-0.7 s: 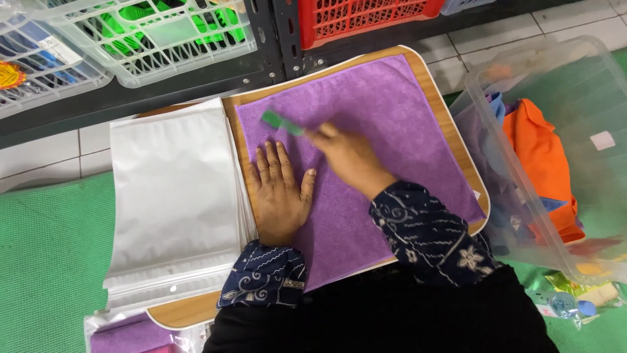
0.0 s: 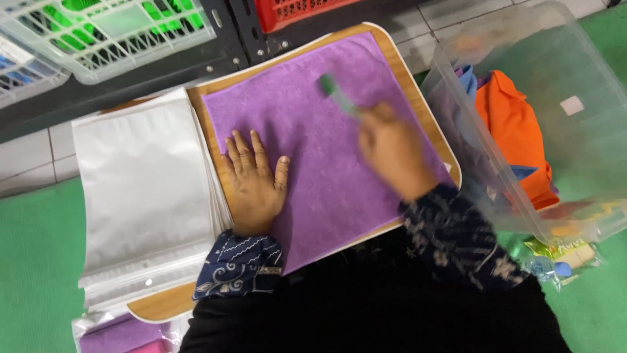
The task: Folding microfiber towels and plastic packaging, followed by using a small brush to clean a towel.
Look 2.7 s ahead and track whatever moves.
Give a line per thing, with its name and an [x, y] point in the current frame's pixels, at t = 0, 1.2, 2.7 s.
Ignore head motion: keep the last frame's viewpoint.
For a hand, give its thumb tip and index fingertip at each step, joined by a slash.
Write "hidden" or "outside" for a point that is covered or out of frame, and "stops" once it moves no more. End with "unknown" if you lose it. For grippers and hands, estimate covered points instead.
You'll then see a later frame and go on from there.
small green brush: [339, 96] [375, 169] [441, 188]
left hand: [287, 157]/[252, 131] [299, 213]/[274, 177] [298, 217]/[277, 177]
right hand: [363, 133]/[357, 119] [406, 215]/[396, 193] [463, 237]/[459, 209]

